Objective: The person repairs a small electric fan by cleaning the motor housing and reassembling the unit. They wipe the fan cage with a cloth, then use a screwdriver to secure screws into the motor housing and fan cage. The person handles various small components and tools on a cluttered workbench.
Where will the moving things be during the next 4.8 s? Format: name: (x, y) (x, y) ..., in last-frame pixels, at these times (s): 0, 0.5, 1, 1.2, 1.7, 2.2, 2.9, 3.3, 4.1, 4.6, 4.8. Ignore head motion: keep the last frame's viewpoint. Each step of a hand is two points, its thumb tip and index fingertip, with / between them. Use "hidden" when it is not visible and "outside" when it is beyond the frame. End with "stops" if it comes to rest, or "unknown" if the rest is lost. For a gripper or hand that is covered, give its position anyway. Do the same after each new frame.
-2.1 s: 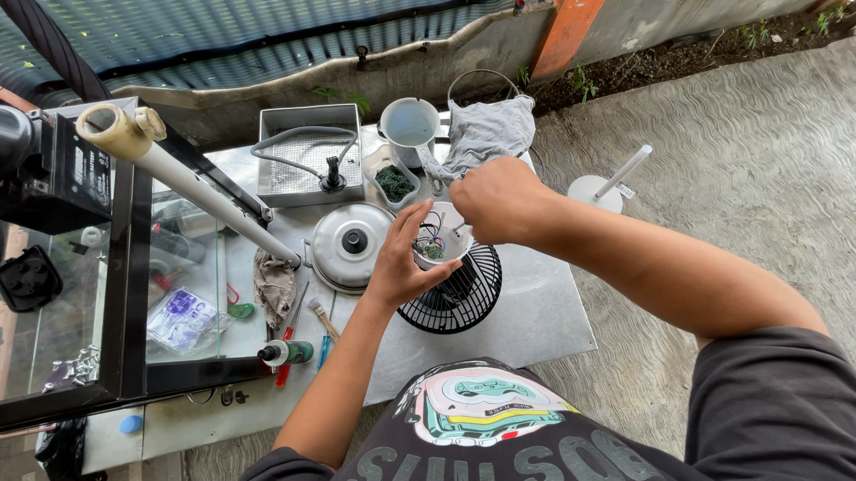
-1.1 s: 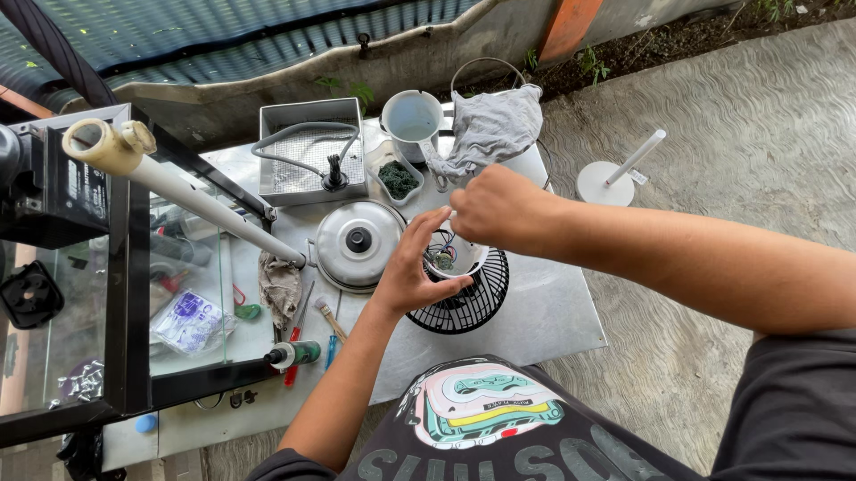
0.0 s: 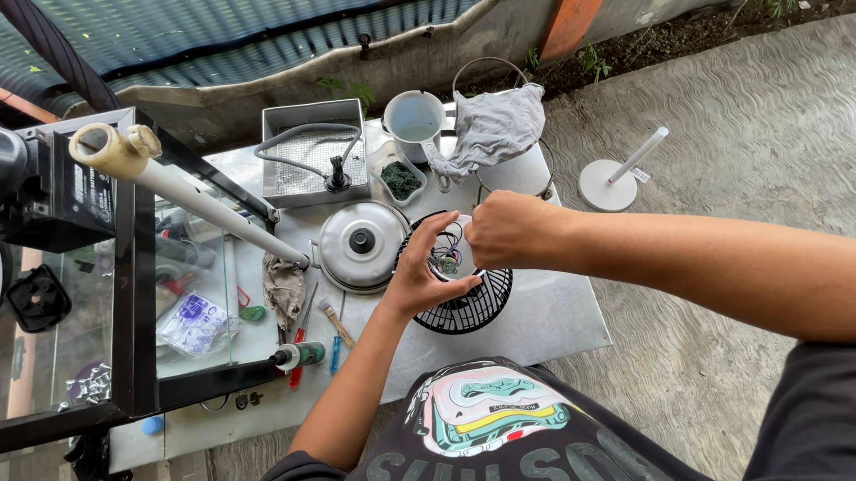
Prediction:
screwdriver with dark blue handle: hidden hidden hidden (502, 229) (566, 209) (549, 250) (508, 226) stops
left hand: (474, 285)/(454, 216) (477, 284)/(457, 219) (482, 290)/(458, 214) (479, 289)/(451, 216) (489, 271)/(451, 227) (594, 259)/(591, 254) (567, 263)/(565, 256) (470, 364)/(466, 359) outside outside outside
right hand: (498, 240)/(514, 238) (499, 244)/(493, 239) (503, 250)/(500, 245) (532, 233)/(527, 235) (574, 226)/(571, 224) (545, 257)/(553, 251) (563, 199)/(563, 199) (510, 288)/(513, 282) outside/(314, 470) (214, 407)/(207, 402) (157, 400)/(136, 402)

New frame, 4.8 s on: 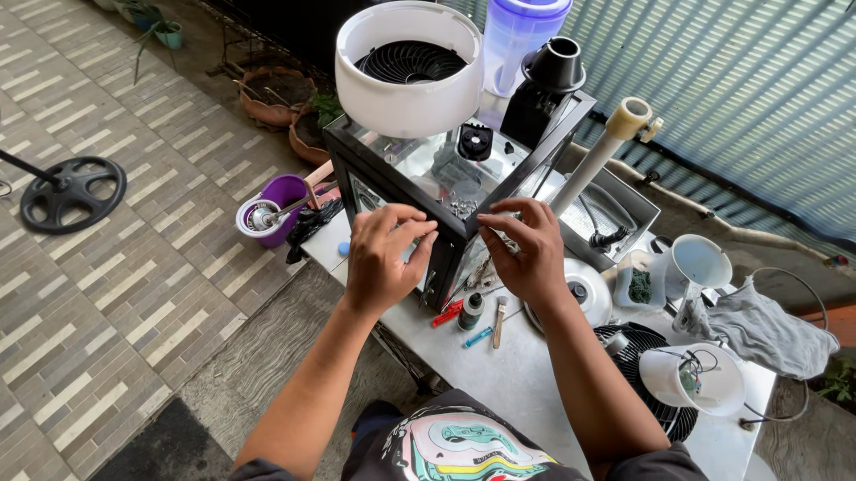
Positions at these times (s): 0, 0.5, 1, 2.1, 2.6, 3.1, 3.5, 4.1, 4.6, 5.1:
screwdriver with dark blue handle: (676, 396) (676, 396) (676, 396) (676, 396) (676, 396) (676, 396) (676, 396) (676, 396) (687, 401) (718, 413)
left hand: (430, 237)/(430, 228) (437, 165)/(432, 162) (417, 148)/(414, 144) (542, 332)/(549, 328) (652, 475)/(679, 479) (687, 471)/(701, 472) (722, 456)/(736, 455) (778, 461)/(784, 456) (764, 452)/(771, 446) (753, 450)/(760, 444)
right hand: (485, 231)/(483, 220) (466, 179)/(460, 163) (449, 172)/(448, 157) (582, 357)/(588, 355) outside outside (743, 470)/(748, 461) (705, 419)/(697, 400) (674, 402)/(686, 405) (737, 430)/(727, 419)

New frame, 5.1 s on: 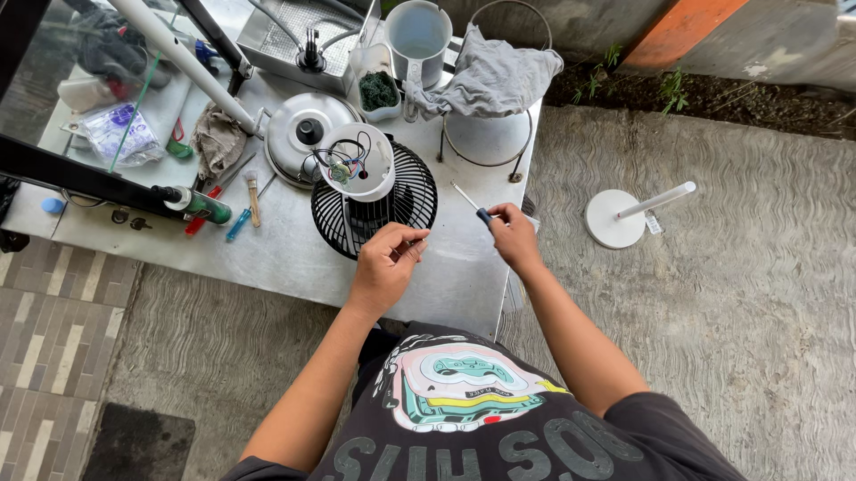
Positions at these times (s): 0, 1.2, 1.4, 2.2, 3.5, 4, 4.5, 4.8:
small fan with white motor housing and black cage: (368, 187) (368, 187) (368, 187) (368, 187) (382, 199) (376, 199) (367, 199) (367, 199)
screwdriver with dark blue handle: (481, 212) (473, 235) (473, 235) (462, 210) (460, 180) (473, 196) (480, 198) (466, 187)
small green circuit board with wires: (341, 172) (341, 172) (341, 172) (341, 172) (341, 172) (341, 172) (362, 185) (356, 184)
small silver screw: hidden (411, 229) (411, 231) (379, 224) (376, 169) (392, 174) (398, 175) (395, 155)
left hand: (424, 245)/(427, 237) (405, 231)/(410, 225) (406, 232)/(410, 227) (377, 231)/(368, 208) (377, 200)/(341, 138) (368, 199)/(344, 144) (357, 195)/(355, 161) (356, 181)/(350, 169)
right hand: (494, 220)/(490, 213) (508, 241)/(491, 232) (507, 242)/(492, 233) (482, 210)/(483, 191) (477, 175)/(480, 160) (486, 190)/(489, 176) (494, 194)/(498, 179) (480, 189)/(480, 178)

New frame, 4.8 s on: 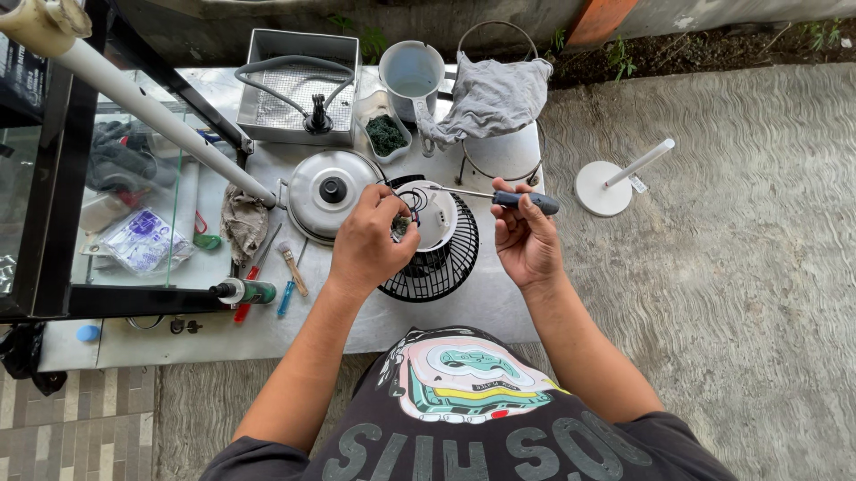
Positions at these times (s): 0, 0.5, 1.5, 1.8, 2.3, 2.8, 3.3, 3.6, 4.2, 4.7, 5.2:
screwdriver with dark blue handle: (496, 196) (494, 175) (465, 184) (464, 182) (464, 181) (466, 181) (476, 180) (516, 187) (458, 244) (449, 239) (429, 225)
small green circuit board with wires: (400, 226) (406, 227) (401, 200) (399, 191) (394, 176) (395, 182) (400, 184) (400, 184) (400, 184) (400, 184) hidden
small silver screw: (432, 187) (424, 147) (447, 116) (442, 113) (441, 114) (443, 114) (436, 119) (432, 144) hidden hidden hidden
left hand: (411, 225)/(402, 215) (422, 233)/(405, 211) (408, 210)/(402, 198) (397, 197)/(413, 188) (390, 192)/(411, 160) (397, 187)/(397, 166) (446, 275)/(406, 176) (447, 277)/(407, 176) (450, 279)/(417, 184) (454, 282)/(421, 189) (449, 279)/(417, 181)
right hand: (528, 197)/(521, 186) (538, 190)/(525, 169) (446, 219)/(458, 205) (447, 221)/(459, 206) (447, 218)/(459, 204) (450, 217)/(462, 203) (468, 210)/(476, 193) (542, 210)/(539, 183) (453, 251)/(450, 240) (442, 248)/(439, 237) (414, 240)/(424, 196)

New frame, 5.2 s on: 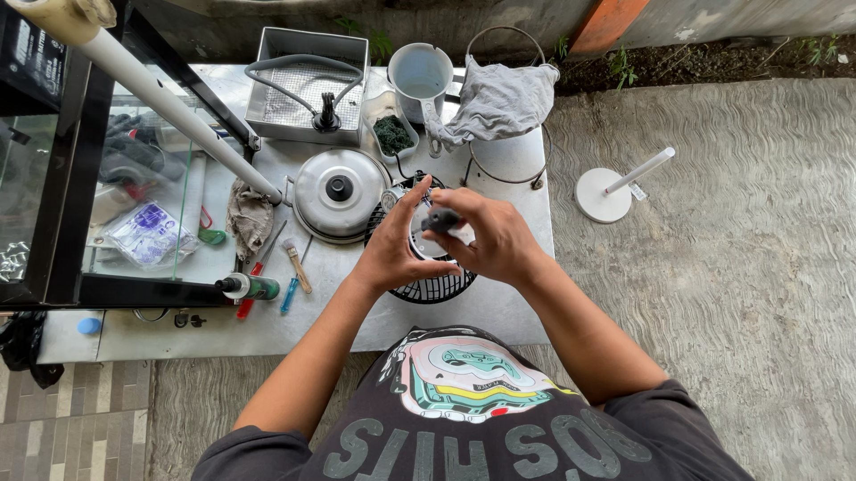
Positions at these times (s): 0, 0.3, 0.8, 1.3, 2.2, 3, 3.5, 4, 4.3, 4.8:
small fan with white motor housing and black cage: (429, 239) (426, 243) (427, 244) (422, 246) (405, 243) (406, 246) (406, 244) (408, 248) (410, 252) (408, 259)
screwdriver with dark blue handle: (439, 222) (417, 210) (405, 201) (401, 204) (384, 205) (381, 203) (381, 194) hidden hidden hidden
left hand: (455, 277)/(424, 179) (445, 269)/(419, 169) (404, 225)/(415, 170) (397, 212)/(421, 168) (389, 203)/(418, 163) (388, 208)/(414, 166) (391, 197)/(401, 190) (410, 211)/(420, 198) (411, 206)/(421, 204) (436, 269)/(428, 197)
right hand: (423, 236)/(434, 192) (430, 218)/(412, 186) (413, 202)/(394, 175) (404, 214)/(388, 191) (378, 219)/(365, 184) (396, 213)/(368, 179) (392, 217)/(372, 202) (422, 202)/(429, 202) (406, 204)/(426, 194) (433, 211)/(445, 211)

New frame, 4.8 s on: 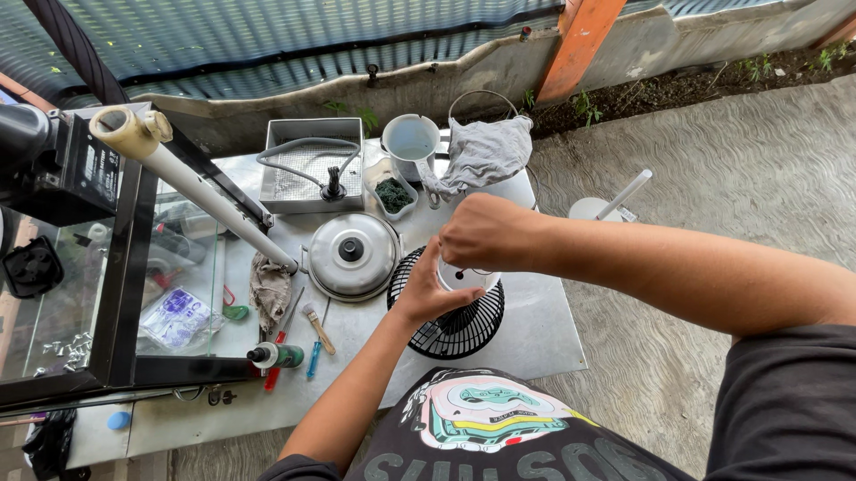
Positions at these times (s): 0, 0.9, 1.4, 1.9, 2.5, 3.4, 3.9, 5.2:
small fan with white motor housing and black cage: (453, 290) (461, 286) (458, 290) (457, 291) (457, 291) (464, 294) (456, 299) (485, 281)
screwdriver with dark blue handle: hidden hidden hidden (460, 253) (457, 253) hidden hidden (513, 230)
left hand: (482, 295)/(462, 232) (475, 278)/(469, 229) (468, 282)/(467, 235) (465, 280)/(466, 237) (462, 280)/(464, 234) (476, 287)/(475, 236) (463, 288)/(464, 247) (473, 263)/(471, 232)
right hand: (470, 242)/(482, 241) (475, 245)/(475, 248) (475, 247)/(491, 241) (492, 247)/(486, 243) (486, 252)/(479, 244) (487, 249)/(480, 243) (488, 250)/(482, 247) (516, 250)/(515, 229)

